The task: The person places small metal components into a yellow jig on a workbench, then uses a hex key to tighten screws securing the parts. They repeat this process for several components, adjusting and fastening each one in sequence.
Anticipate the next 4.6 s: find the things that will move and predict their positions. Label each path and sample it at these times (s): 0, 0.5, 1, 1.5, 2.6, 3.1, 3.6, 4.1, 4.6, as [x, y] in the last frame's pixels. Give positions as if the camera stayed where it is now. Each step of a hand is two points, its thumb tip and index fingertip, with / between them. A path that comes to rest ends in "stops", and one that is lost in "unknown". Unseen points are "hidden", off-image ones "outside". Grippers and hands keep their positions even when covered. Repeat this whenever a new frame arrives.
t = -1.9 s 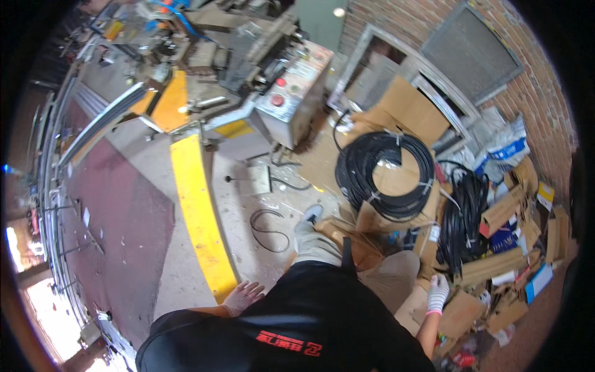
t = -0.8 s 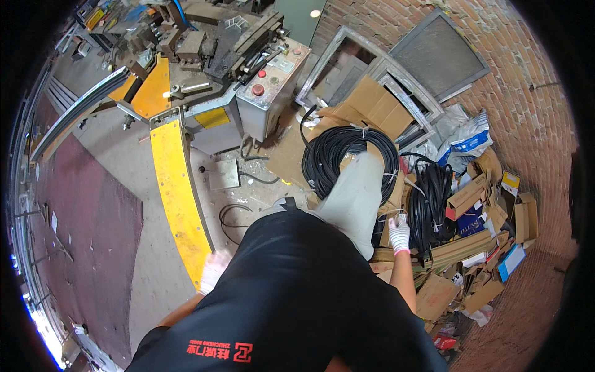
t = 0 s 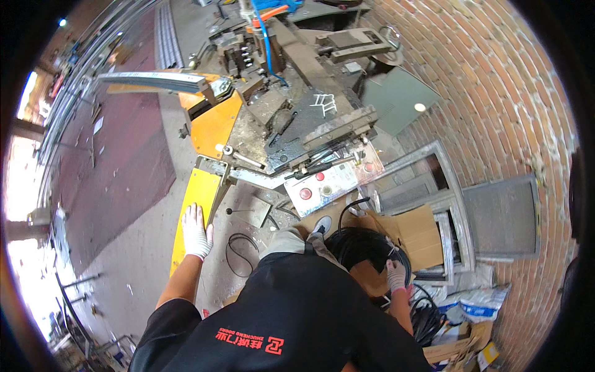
aluminium corner bracket: [221, 88] [221, 88] [230, 83] [227, 90] [228, 88] [230, 86] stops
small metal hex key: [368, 294] [392, 246] [408, 233] [425, 218] [433, 200] [432, 202] [432, 201] [433, 186] [430, 151]
left hand: [210, 228]/[199, 208] [206, 144]/[199, 125] [230, 90]/[224, 79] [220, 99]/[217, 81] [221, 97]/[220, 78] [225, 97]/[220, 80] [230, 93]/[225, 78] stops
right hand: [388, 262]/[389, 265] [392, 236]/[394, 239] [408, 252]/[408, 255] [422, 217]/[422, 220] [428, 199]/[429, 202] [427, 201]/[428, 204] [426, 200]/[427, 203] [430, 185]/[431, 189] [425, 152]/[426, 154]

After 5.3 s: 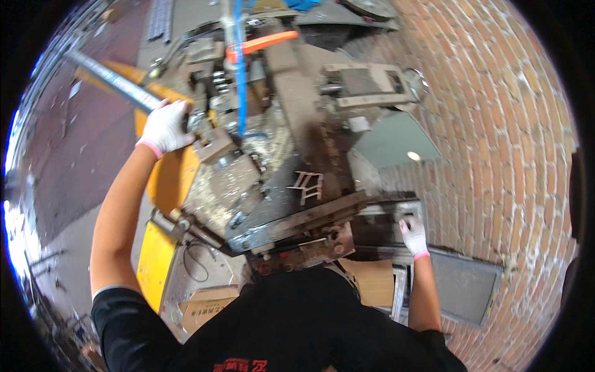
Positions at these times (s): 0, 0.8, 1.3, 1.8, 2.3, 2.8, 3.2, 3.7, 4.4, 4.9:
metal handwheel: [417, 85] [418, 82] [418, 81] [423, 85] [424, 85] [425, 87] [427, 85] [428, 85] [424, 84] [429, 85]
right hand: [402, 222]/[406, 220] [430, 77]/[433, 80] [434, 80]/[430, 81] [431, 86]/[428, 82] [438, 94]/[437, 89] [434, 106]/[433, 97] [430, 77]/[428, 69] [440, 100]/[438, 94] [441, 93]/[440, 85] [426, 100]/[426, 91]

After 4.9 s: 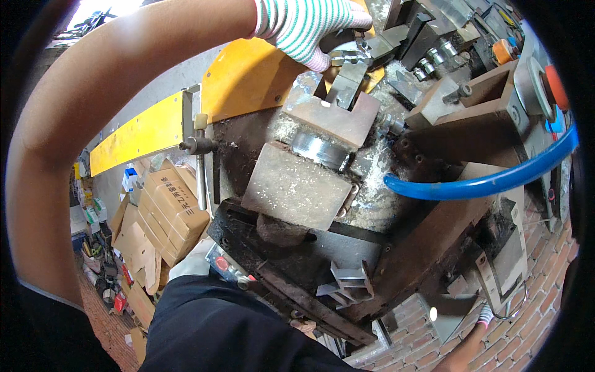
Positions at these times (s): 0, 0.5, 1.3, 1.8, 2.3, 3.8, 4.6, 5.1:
left hand: [324, 62]/[351, 29] [324, 62]/[351, 30] [328, 59]/[366, 23] [333, 61]/[359, 32] [329, 58]/[359, 26] [316, 68]/[348, 33] [317, 70]/[352, 32] [325, 67]/[355, 33]
right hand: [493, 298]/[502, 292] [525, 300]/[530, 292] [467, 312]/[482, 302] [435, 344]/[448, 340] [523, 292]/[525, 295] [520, 309]/[510, 312] [493, 316]/[492, 308] [523, 295]/[521, 299]

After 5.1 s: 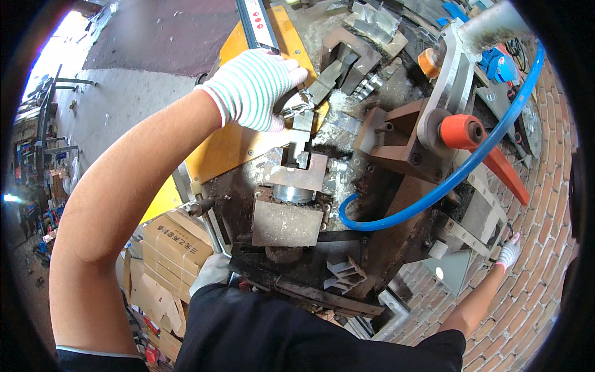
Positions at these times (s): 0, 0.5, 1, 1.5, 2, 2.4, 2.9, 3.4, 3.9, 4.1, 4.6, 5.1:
aluminium corner bracket: [297, 104] [299, 103] [299, 103] [299, 103] [299, 101] [301, 102] [302, 102] [312, 95] [289, 55] [178, 121] [128, 275] [156, 294]
metal handwheel: [503, 242] [504, 243] [504, 242] [504, 242] [503, 246] [504, 246] [504, 245] [501, 258] [501, 258] [501, 258] hidden hidden
left hand: [279, 116]/[296, 77] [279, 115]/[296, 79] [281, 119]/[297, 80] [279, 117]/[296, 82] [280, 115]/[298, 82] [284, 108]/[303, 78] [284, 111]/[302, 81] [299, 104]/[311, 70] [282, 87]/[275, 34] [179, 147]/[169, 99] [136, 277]/[123, 272] [157, 290]/[153, 292]
right hand: [516, 233]/[516, 237] [498, 256]/[495, 256] [516, 232]/[515, 232] [510, 253]/[508, 250] [505, 258]/[502, 252] [505, 258]/[501, 249] [500, 257]/[505, 255] [437, 350]/[450, 348] outside outside [231, 314]/[219, 307] [153, 267]/[145, 258]

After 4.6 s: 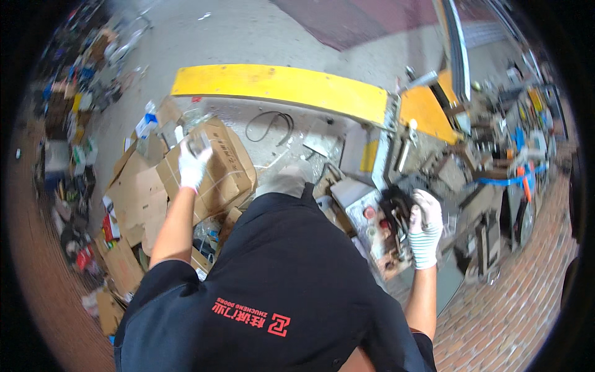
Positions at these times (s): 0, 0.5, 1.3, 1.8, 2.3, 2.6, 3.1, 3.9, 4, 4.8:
aluminium corner bracket: [198, 144] [186, 191] [212, 71] [211, 63] [203, 54] [183, 70] [163, 45] outside outside [380, 30]
left hand: [211, 151]/[192, 138] [192, 187]/[183, 187] [214, 72]/[207, 63] [214, 70]/[205, 61] [205, 60]/[199, 54] [180, 75]/[182, 68] [162, 49]/[163, 44] outside outside [379, 20]/[380, 26]
right hand: [416, 210]/[417, 200] [295, 148]/[292, 134] [251, 84]/[265, 81] [254, 80]/[265, 78] [228, 76]/[234, 81] [234, 78]/[237, 82] [223, 60]/[232, 64] outside outside [373, 25]/[380, 36]

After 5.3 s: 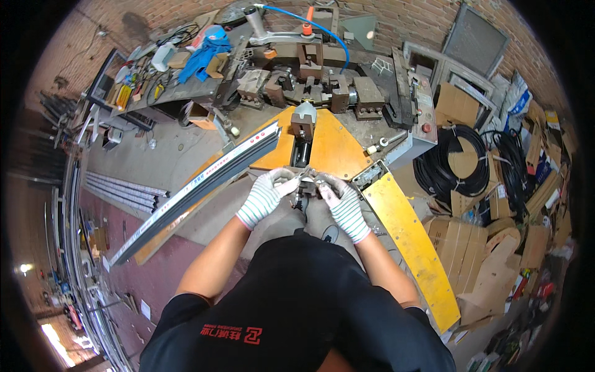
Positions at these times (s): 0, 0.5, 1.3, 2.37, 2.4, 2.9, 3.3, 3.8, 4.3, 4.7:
aluminium corner bracket: [306, 179] [349, 144] [349, 144] [347, 144] [346, 144] [346, 146] [349, 144] [322, 111] [312, 107] [314, 110]
left hand: [298, 183]/[297, 181] [307, 109]/[309, 105] [309, 104]/[311, 101] [304, 103]/[309, 101] [304, 102]/[309, 100] [283, 73]/[285, 70] [201, 129]/[200, 126] [236, 118]/[239, 117] [304, 112]/[304, 114] [303, 115]/[302, 118]
right hand: [320, 188]/[319, 175] [349, 148]/[354, 147] [350, 149]/[354, 150] [345, 150]/[350, 148] [345, 150]/[350, 148] [346, 153]/[350, 150] [350, 149]/[359, 148] [332, 116]/[339, 109] [312, 112]/[323, 106] [316, 113]/[325, 113]

